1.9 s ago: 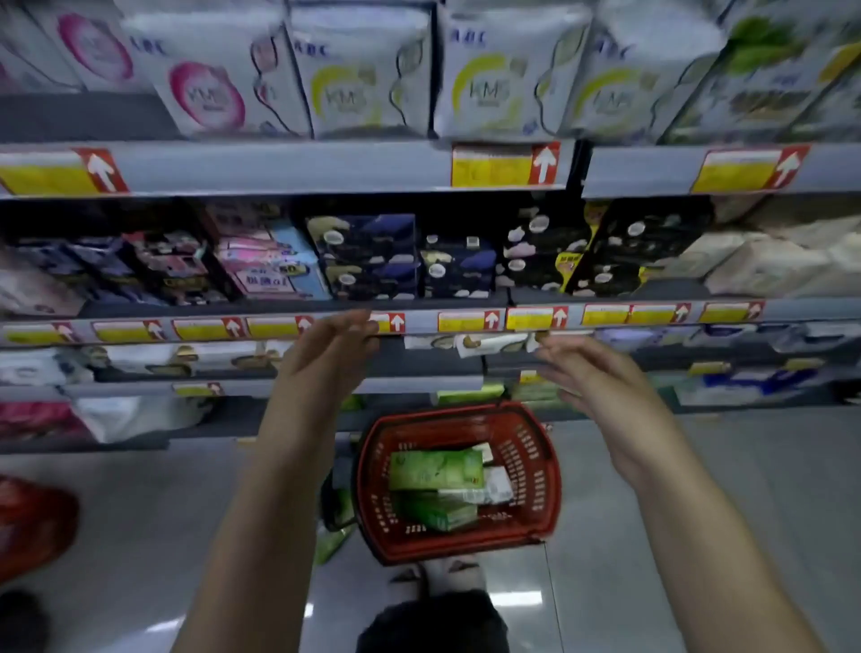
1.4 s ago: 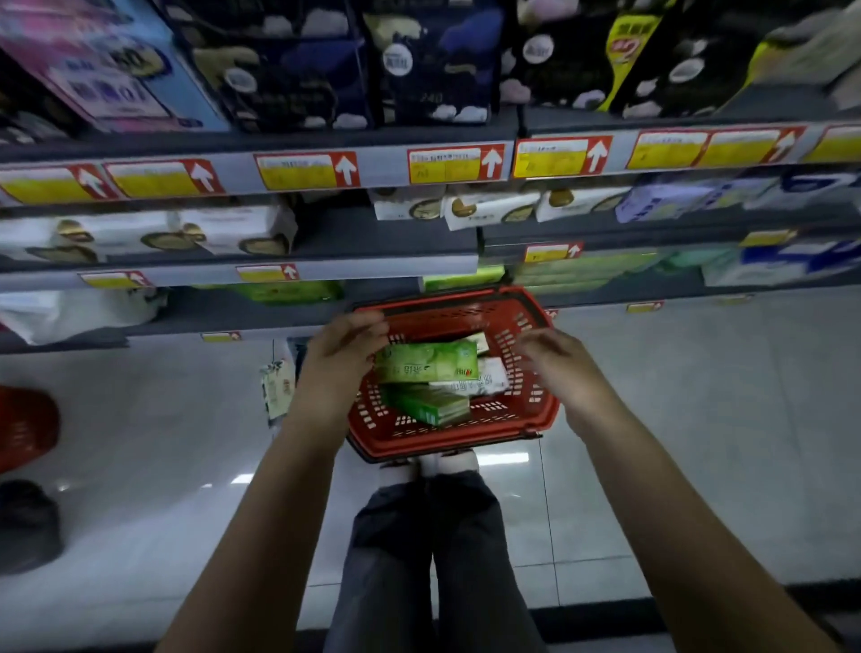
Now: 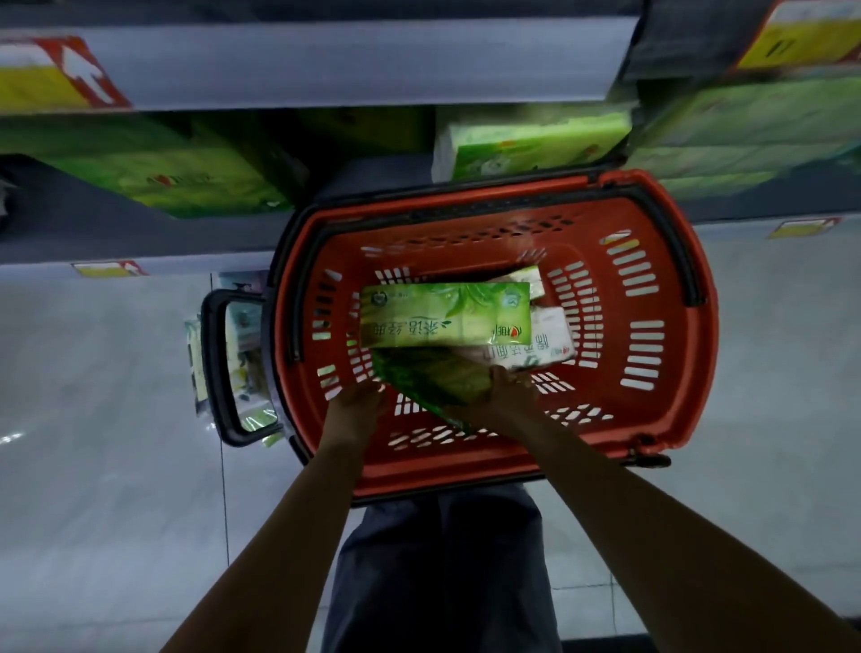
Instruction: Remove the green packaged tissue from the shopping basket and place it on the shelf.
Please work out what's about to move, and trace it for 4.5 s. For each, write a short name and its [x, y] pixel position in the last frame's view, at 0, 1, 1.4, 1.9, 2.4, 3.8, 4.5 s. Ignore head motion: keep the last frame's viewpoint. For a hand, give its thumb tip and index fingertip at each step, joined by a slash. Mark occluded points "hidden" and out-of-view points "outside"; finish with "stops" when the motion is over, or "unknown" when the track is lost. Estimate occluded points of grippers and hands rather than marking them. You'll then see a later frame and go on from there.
green tea-print tissue pack: [433, 381] [494, 366] [521, 321] hidden hidden hidden hidden
left hand: [382, 387]/[383, 385] [352, 346]/[357, 362] [346, 277]/[367, 292] outside/[181, 62] unknown
right hand: [446, 405]/[499, 367] [567, 425]/[575, 326] [735, 470]/[735, 246] unknown

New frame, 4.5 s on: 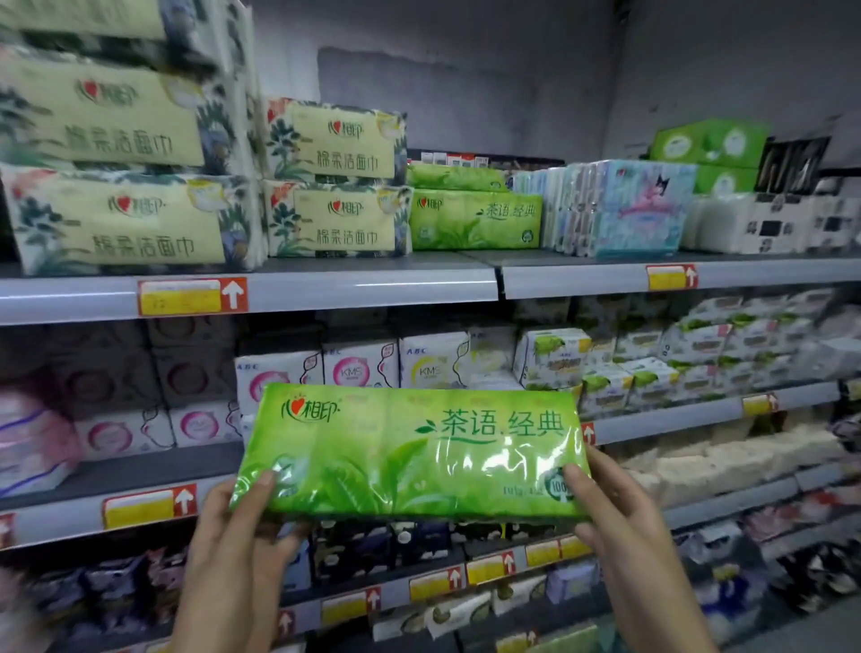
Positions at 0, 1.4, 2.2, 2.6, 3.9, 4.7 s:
green tea-print tissue pack: [414, 452] [586, 253] [500, 201] [496, 206] [486, 219] [486, 219]
left hand: [266, 470]/[270, 474] [494, 273]/[474, 279] [419, 220]/[424, 212] [414, 216]/[416, 207] [422, 234]/[417, 234] [411, 212]/[418, 211]
right hand: [569, 472]/[576, 437] [697, 255]/[683, 234] [572, 211]/[577, 205] [567, 220]/[572, 208] [560, 207]/[546, 183] [559, 213]/[554, 192]

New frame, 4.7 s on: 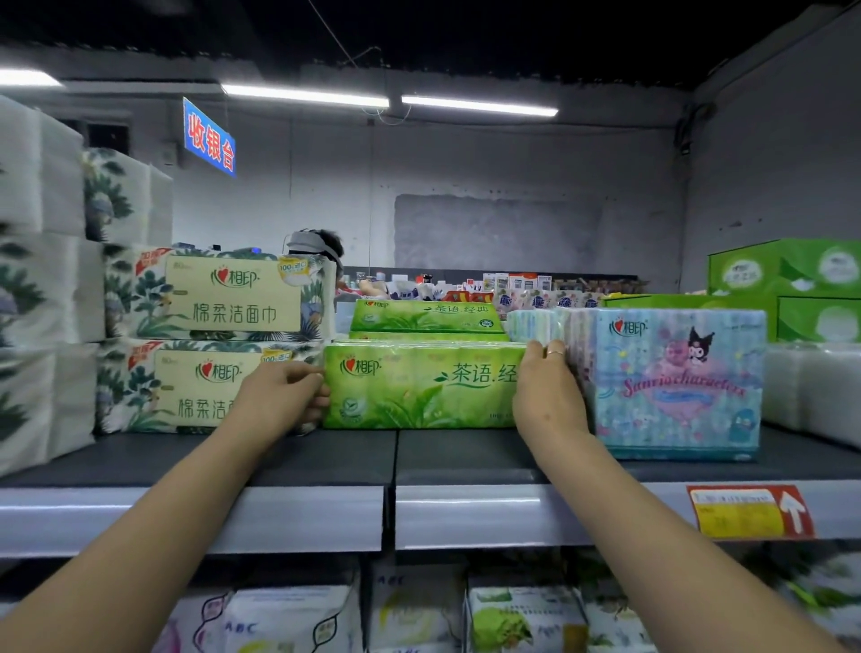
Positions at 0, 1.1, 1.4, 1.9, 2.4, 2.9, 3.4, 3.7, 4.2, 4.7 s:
left hand: [314, 378]/[328, 374] [267, 376]/[294, 370] [276, 527]/[305, 516] outside outside outside outside outside outside outside
right hand: [542, 378]/[537, 346] [612, 445]/[601, 426] [589, 527]/[579, 517] outside outside outside outside outside outside outside

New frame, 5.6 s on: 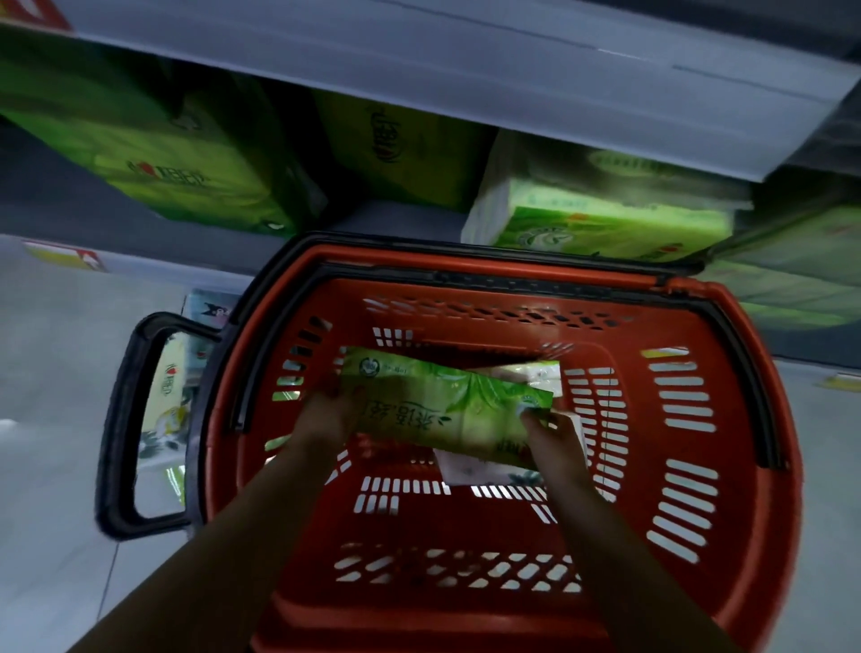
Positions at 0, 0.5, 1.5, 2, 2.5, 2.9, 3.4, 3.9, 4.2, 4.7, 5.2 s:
green tea-print tissue pack: [445, 408] [481, 415] hidden hidden hidden hidden hidden hidden hidden hidden hidden
left hand: [365, 384]/[368, 386] [352, 394]/[334, 375] unknown
right hand: [522, 407]/[535, 413] [610, 401]/[615, 406] unknown

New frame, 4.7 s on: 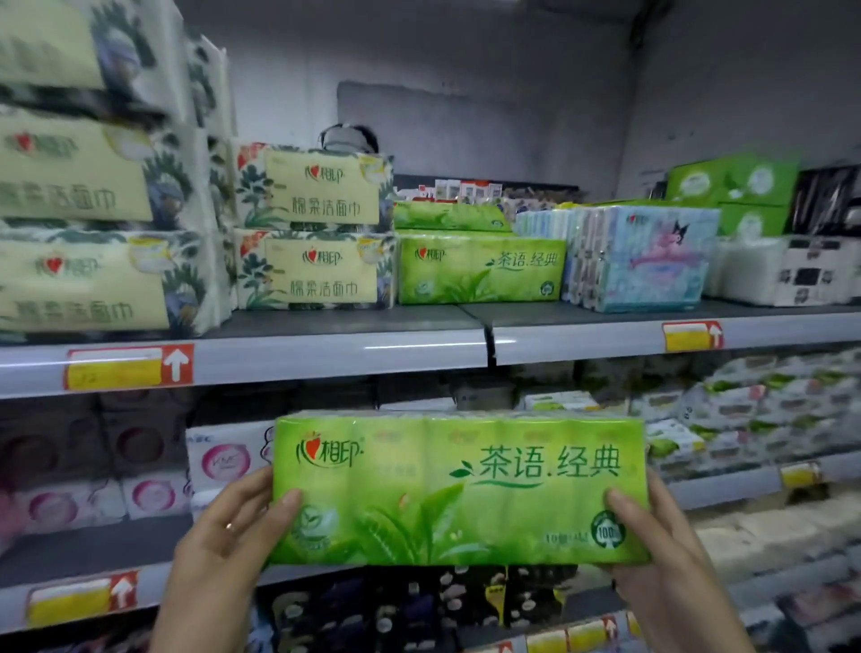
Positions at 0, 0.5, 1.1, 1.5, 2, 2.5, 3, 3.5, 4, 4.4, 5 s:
green tea-print tissue pack: [460, 490] [531, 362] [513, 238] [488, 255] [485, 270] stops
left hand: [311, 494]/[286, 457] [427, 368]/[398, 334] [422, 234]/[417, 219] [406, 254]/[397, 245] [409, 279]/[402, 262] [408, 284]/[407, 271] [403, 286]/[400, 275] [407, 287]/[403, 278] [409, 284]/[405, 276] [407, 284]/[401, 277] [398, 258]/[403, 258]
right hand: [601, 498]/[609, 451] [666, 358]/[662, 334] [617, 237]/[602, 247] [571, 251]/[578, 267] [564, 264]/[577, 275] [561, 268]/[574, 261] [568, 263]/[589, 233] [571, 268]/[587, 237] [571, 266]/[585, 240] [572, 265]/[586, 239] [578, 263]/[587, 223]

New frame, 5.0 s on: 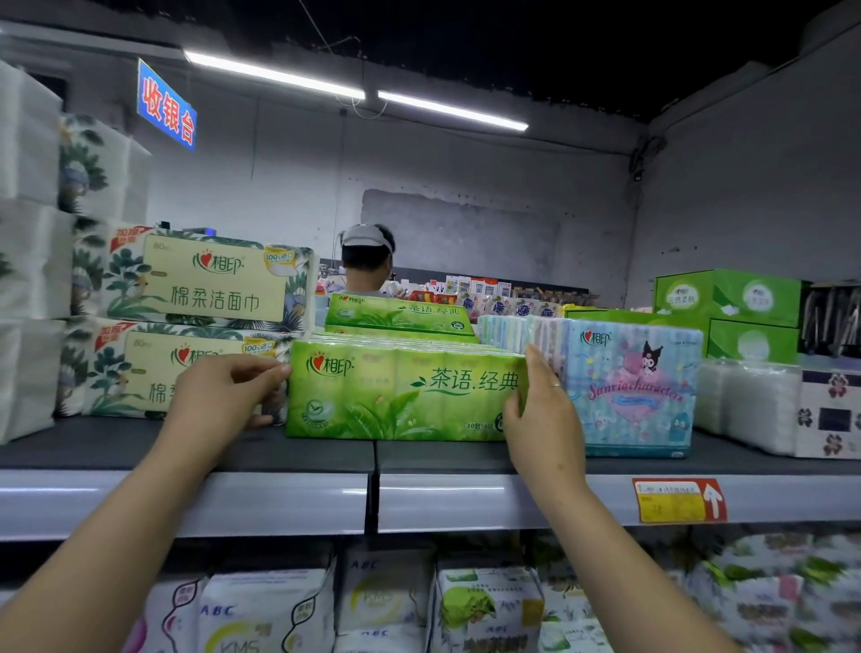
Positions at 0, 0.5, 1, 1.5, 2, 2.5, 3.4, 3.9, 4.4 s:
left hand: [284, 367]/[289, 368] [283, 373]/[280, 355] [255, 441]/[264, 420] [214, 517]/[228, 499] [45, 579]/[55, 556] outside outside outside outside
right hand: [518, 388]/[531, 338] [520, 377]/[536, 336] [538, 472]/[549, 425] [529, 497]/[528, 480] [430, 547]/[432, 530] outside/[339, 651] outside outside outside

